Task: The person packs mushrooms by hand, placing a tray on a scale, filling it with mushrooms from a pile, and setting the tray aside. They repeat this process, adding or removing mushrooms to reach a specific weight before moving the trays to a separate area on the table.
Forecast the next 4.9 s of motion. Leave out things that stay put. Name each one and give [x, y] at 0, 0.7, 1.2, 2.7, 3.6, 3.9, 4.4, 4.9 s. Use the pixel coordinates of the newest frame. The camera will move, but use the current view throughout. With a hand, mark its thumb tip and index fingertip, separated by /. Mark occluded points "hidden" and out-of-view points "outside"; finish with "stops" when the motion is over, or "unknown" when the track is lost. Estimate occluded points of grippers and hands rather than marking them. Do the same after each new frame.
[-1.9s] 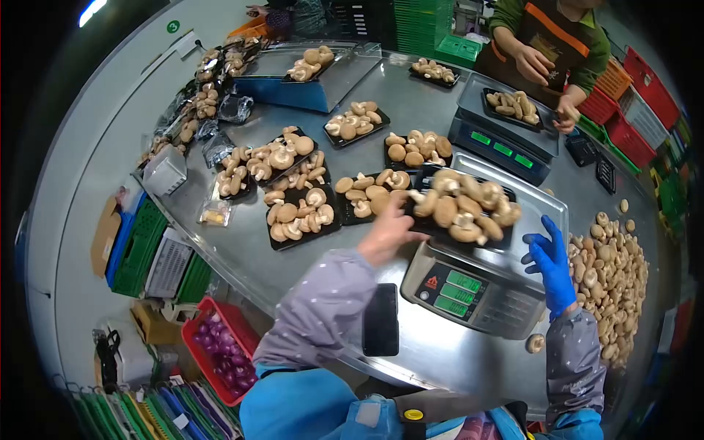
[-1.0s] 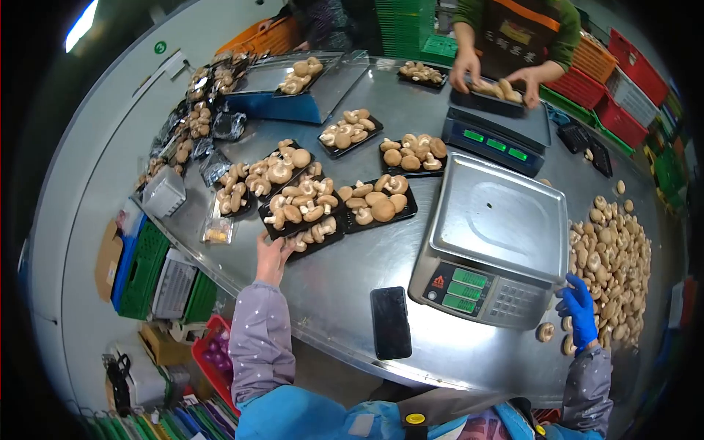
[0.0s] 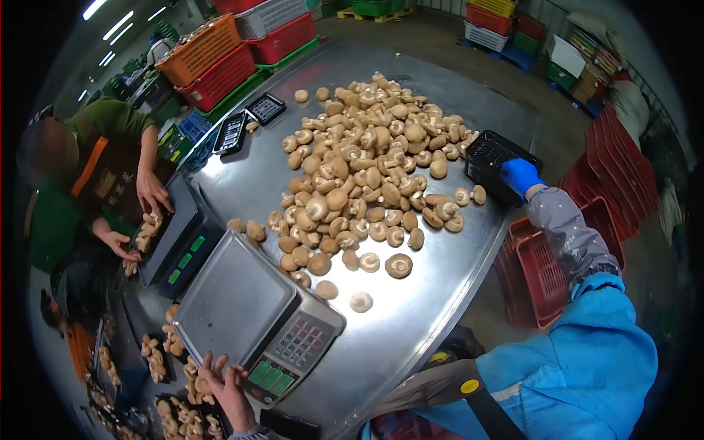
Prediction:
black tray of mushrooms: [503, 161] [503, 160] [400, 314] [387, 290] [234, 319] stops
brown mushroom: hidden hidden hidden hidden [318, 273] [334, 277] [325, 289] [240, 327]
left hand: [228, 365]/[210, 353] [270, 367]/[253, 352] [378, 341]/[390, 334] [370, 329]/[361, 307] [223, 366]/[212, 348] [210, 379]/[200, 364] [209, 392]/[202, 379] [215, 408]/[208, 394]
right hand: [503, 175]/[505, 172] [502, 162]/[505, 159] [427, 329]/[430, 318] [392, 257]/[380, 226] [318, 277]/[310, 257] [334, 282]/[327, 265] [323, 295]/[315, 280] [253, 327]/[225, 322]

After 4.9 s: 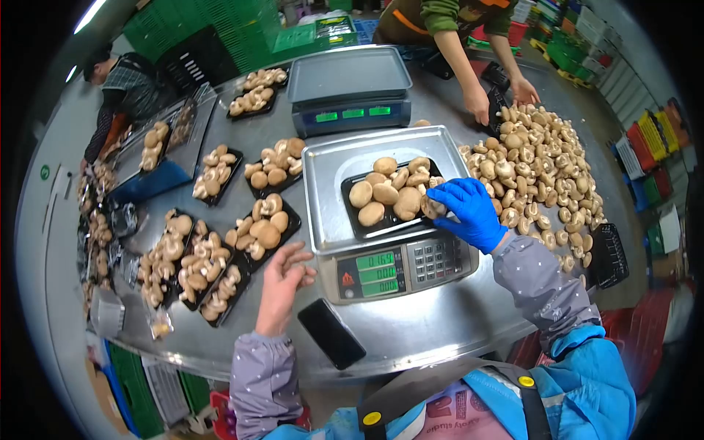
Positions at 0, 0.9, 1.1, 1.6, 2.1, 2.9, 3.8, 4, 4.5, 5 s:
black tray of mushrooms: [393, 197] [393, 197] [393, 197] [393, 197] [388, 191] [383, 193] [248, 182] [164, 207] [146, 222] [157, 215]
left hand: [303, 266]/[302, 246] [327, 249]/[329, 231] [331, 247]/[334, 229] [393, 202]/[359, 153] [408, 197]/[381, 154] [405, 205]/[374, 164] [214, 239]/[206, 214] [150, 251]/[145, 234] [142, 247]/[134, 242] [151, 241]/[149, 236]
right hand: [441, 216]/[431, 190] [433, 196]/[430, 188] [435, 199]/[429, 186] [401, 181]/[401, 141] [396, 181]/[393, 147] [400, 180]/[394, 159] [264, 177]/[271, 156] [249, 194]/[255, 180] [341, 200]/[347, 199] [363, 198]/[367, 197]

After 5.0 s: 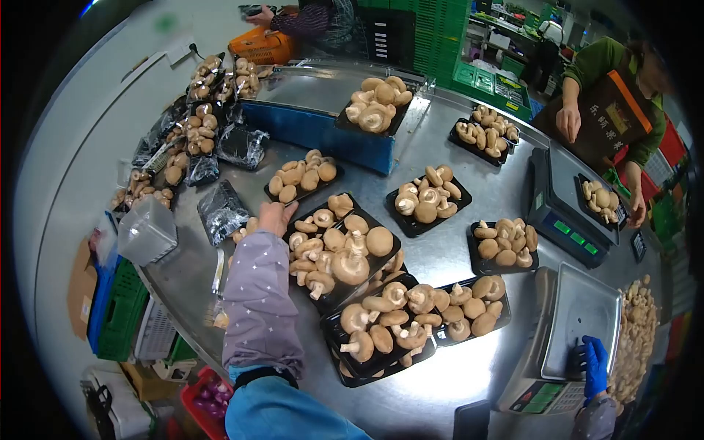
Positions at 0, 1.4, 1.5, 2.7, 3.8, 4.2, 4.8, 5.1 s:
black tray of mushrooms: hidden hidden hidden [634, 410] [588, 394] [591, 400] [587, 407] [591, 415]
left hand: [281, 205]/[278, 195] [593, 387]/[587, 375] [597, 399]/[592, 387] [584, 431]/[579, 426] [590, 401]/[588, 396] [587, 404]/[587, 398] [579, 423]/[582, 408] [584, 430]/[588, 413]

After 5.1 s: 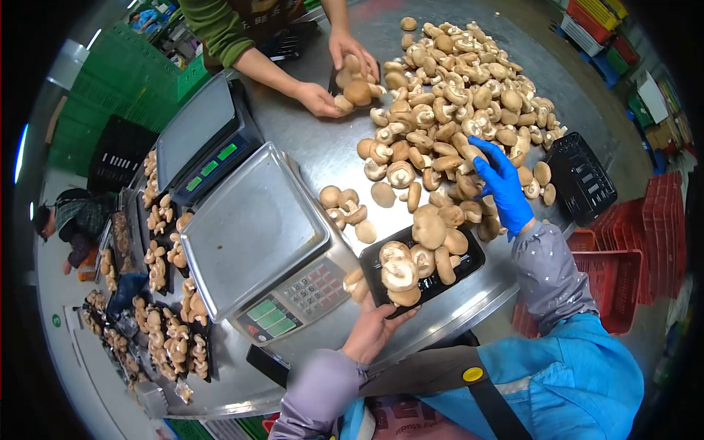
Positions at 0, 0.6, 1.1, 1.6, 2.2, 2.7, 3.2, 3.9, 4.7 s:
black tray of mushrooms: [421, 262] [252, 249] [239, 249] [239, 249] [238, 250] [225, 253] [159, 251] [151, 266] [153, 258]
left hand: [397, 307]/[391, 276] [231, 295]/[215, 265] [204, 300]/[201, 282] [196, 309]/[195, 292] [219, 294]/[215, 276] [210, 293]/[201, 271] [168, 290]/[157, 279] [172, 278]/[172, 282] [241, 303]/[242, 283]
right hand: [476, 160]/[471, 140] [408, 220]/[404, 189] [370, 221]/[366, 195] [300, 235]/[294, 214] [256, 231]/[248, 191] [231, 226]/[236, 216] [216, 230]/[219, 218] [426, 175]/[425, 167] [586, 197]/[589, 192]

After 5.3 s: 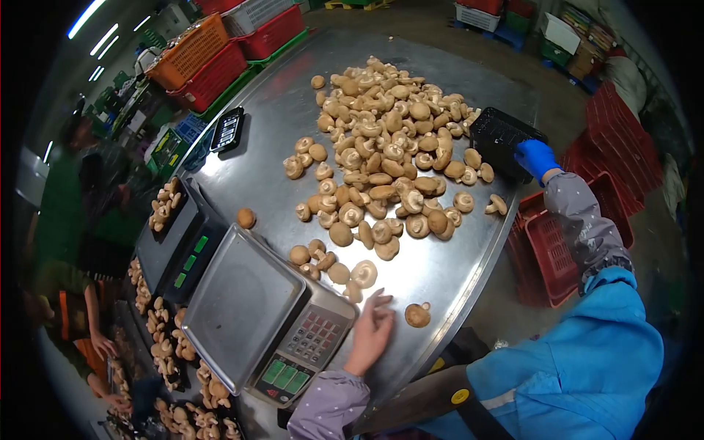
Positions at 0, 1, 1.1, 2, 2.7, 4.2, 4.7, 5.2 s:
black tray of mushrooms: [508, 139] [444, 155] [408, 244] [376, 284] [380, 285] [390, 285] [313, 300] [232, 326]
brown mushroom: hidden hidden hidden hidden hidden hidden [399, 215] [329, 244]
left hand: [395, 319]/[384, 291] [388, 328]/[382, 309] [381, 338]/[383, 319] [378, 310]/[379, 300] [378, 313]/[376, 300] [390, 324]/[382, 302] [311, 347]/[304, 323] [229, 365]/[223, 354]
right hand: [518, 156]/[518, 152] [485, 167]/[484, 164] [466, 238]/[465, 233] [308, 274]/[292, 262] [327, 271]/[317, 264] [406, 260]/[394, 237] [394, 228]/[390, 209] [325, 262]/[312, 239]

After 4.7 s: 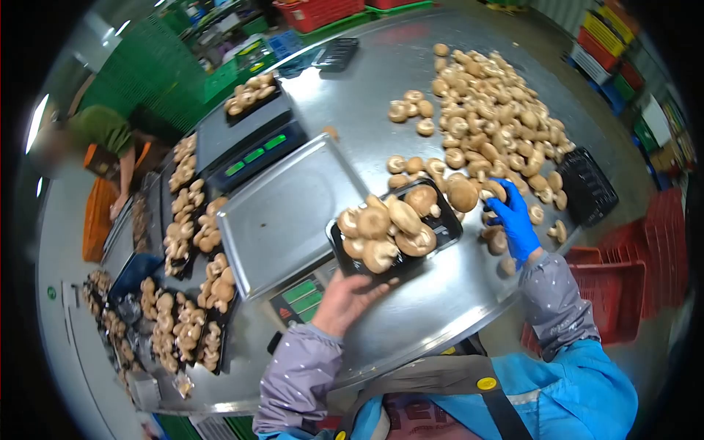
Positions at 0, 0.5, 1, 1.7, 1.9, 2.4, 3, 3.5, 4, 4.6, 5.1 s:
black tray of mushrooms: [394, 231] [285, 228] [282, 230] [282, 230] [282, 230] [279, 230] [276, 232] [281, 230] [154, 230] [124, 250] [121, 247]
brown mushroom: [494, 192] [428, 187] [317, 215] [319, 216] [319, 216] hidden hidden hidden hidden hidden hidden
left hand: [368, 278]/[366, 252] [258, 267]/[255, 255] [241, 279]/[237, 262] [243, 281]/[239, 265] [246, 279]/[241, 263] [260, 269]/[252, 254] [263, 269]/[254, 252] [259, 267]/[249, 248] [161, 268]/[152, 253] [134, 260]/[137, 272] [147, 242]/[147, 239]
right hand: [491, 200]/[491, 183] [422, 201]/[416, 175] [322, 232]/[322, 206] [380, 209]/[376, 193] [356, 207]/[352, 188] [293, 216]/[270, 189] [285, 229]/[270, 204] [302, 200]/[309, 174] [240, 212]/[244, 205] [361, 221]/[363, 221] [403, 229]/[401, 231]

